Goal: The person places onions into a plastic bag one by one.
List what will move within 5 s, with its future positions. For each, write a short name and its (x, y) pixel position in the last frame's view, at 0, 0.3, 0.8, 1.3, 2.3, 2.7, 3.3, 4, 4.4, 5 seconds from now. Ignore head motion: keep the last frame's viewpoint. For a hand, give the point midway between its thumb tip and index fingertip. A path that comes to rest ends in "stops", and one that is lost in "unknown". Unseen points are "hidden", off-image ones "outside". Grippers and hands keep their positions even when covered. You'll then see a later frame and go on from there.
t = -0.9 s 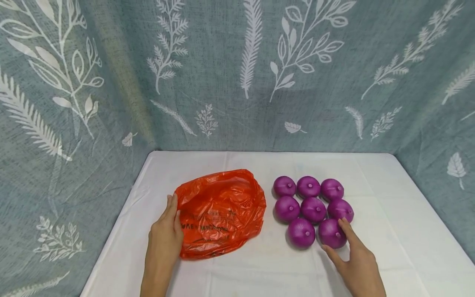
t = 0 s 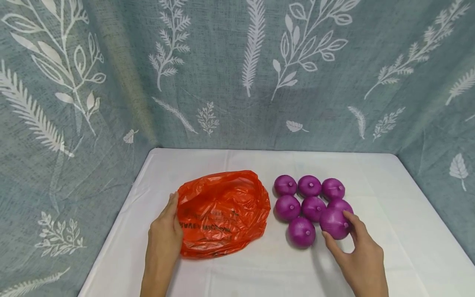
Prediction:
red plastic bag: (223, 214) (222, 215) (219, 216) (219, 222) (235, 209) (236, 209) (217, 223) (225, 217) stops
purple onion: (335, 221) (312, 203) (248, 193) (216, 205) (203, 202) stops
right hand: (321, 219) (298, 201) (237, 193) (205, 202) (191, 200) (190, 201) (205, 196) (287, 161) (334, 168) (341, 194)

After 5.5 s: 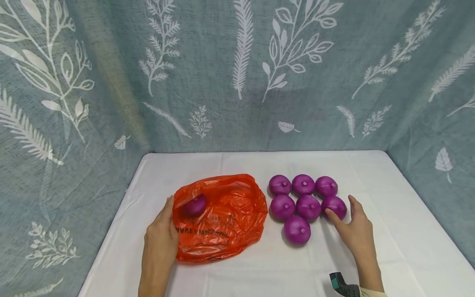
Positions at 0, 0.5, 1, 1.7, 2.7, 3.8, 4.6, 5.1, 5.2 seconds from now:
purple onion: (334, 208) (334, 209) (336, 210) (323, 188) (250, 190) (220, 199) (216, 197) stops
right hand: (327, 202) (324, 206) (325, 207) (311, 184) (240, 187) (210, 196) stops

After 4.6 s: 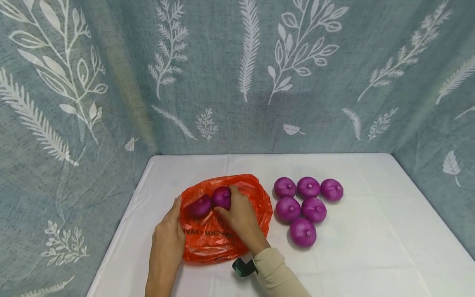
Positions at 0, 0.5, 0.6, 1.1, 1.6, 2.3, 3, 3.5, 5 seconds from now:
purple onion: (332, 190) (332, 190) (332, 190) (332, 190) (332, 190) (332, 190) (332, 190) (333, 189) (319, 167)
right hand: (213, 196) (213, 196) (213, 196) (228, 188) (278, 163) (327, 168) (324, 183) (322, 186) (308, 165)

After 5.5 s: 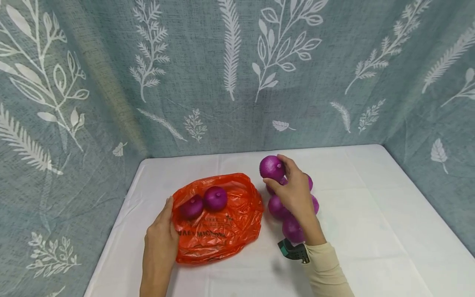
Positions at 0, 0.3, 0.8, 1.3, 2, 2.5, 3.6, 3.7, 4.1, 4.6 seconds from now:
purple onion: (272, 168) (256, 176) (239, 190) (236, 193) stops
right hand: (262, 167) (246, 174) (230, 187) (227, 190) (226, 190) (227, 191) (264, 173) (271, 174) (294, 183) (301, 212)

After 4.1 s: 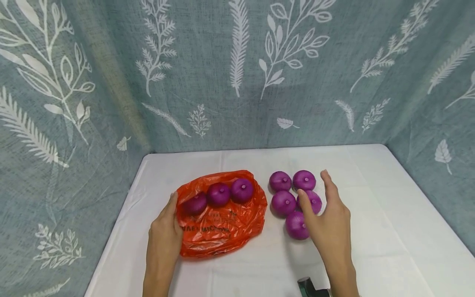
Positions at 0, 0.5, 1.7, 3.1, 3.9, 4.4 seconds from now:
red plastic bag: (221, 215) (221, 215) (221, 215) (221, 215) (217, 219) (205, 235)
purple onion: (297, 225) (297, 225) (297, 225) (278, 217) (227, 199) (204, 208)
right hand: (299, 180) (306, 210) (285, 221) (264, 212) (215, 197) (193, 206)

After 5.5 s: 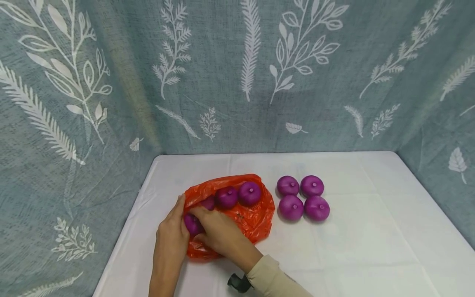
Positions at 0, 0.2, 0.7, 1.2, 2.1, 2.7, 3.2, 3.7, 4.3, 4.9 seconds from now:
right hand: (184, 221) (182, 221) (181, 218) (180, 218) (193, 213) (246, 175) (294, 175) (312, 196) (308, 202) (307, 202)

